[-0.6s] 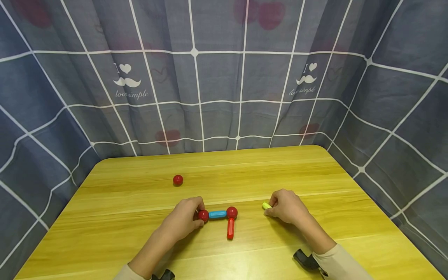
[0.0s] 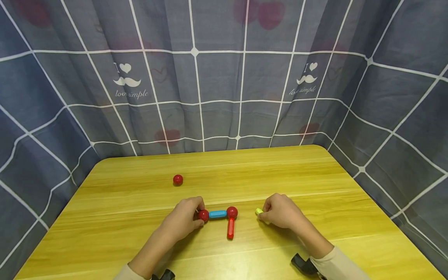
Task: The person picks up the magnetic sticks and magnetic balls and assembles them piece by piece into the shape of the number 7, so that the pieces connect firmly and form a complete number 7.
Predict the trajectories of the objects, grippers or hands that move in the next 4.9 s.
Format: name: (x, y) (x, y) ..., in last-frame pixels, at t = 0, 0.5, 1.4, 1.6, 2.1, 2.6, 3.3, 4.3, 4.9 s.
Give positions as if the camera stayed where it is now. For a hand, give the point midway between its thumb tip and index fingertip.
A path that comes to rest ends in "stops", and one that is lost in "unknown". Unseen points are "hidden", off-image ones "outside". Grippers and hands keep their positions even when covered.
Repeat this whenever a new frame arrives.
lime green magnetic stick: (261, 214) (257, 222) (244, 240) (241, 245) (235, 252) (233, 251) (230, 248) stops
right hand: (261, 220) (256, 226) (244, 243) (240, 248) (235, 255) (234, 256) (232, 254) (229, 242) (226, 251)

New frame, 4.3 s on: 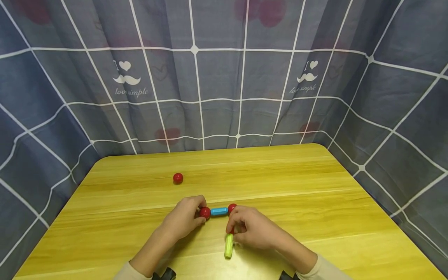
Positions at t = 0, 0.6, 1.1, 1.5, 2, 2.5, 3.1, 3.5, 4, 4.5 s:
red magnetic ball: (178, 178) (178, 178) (178, 178) (178, 178) (178, 178) (181, 182) (184, 190) (186, 195) (188, 203) (196, 211)
left hand: (203, 218) (203, 217) (193, 198) (175, 178) (174, 175) (178, 183) (180, 193) (181, 198) (184, 206) (193, 215)
right hand: (230, 240) (226, 249) (226, 249) (225, 248) (224, 248) (225, 249) (225, 248) (224, 246) (225, 245) (225, 242)

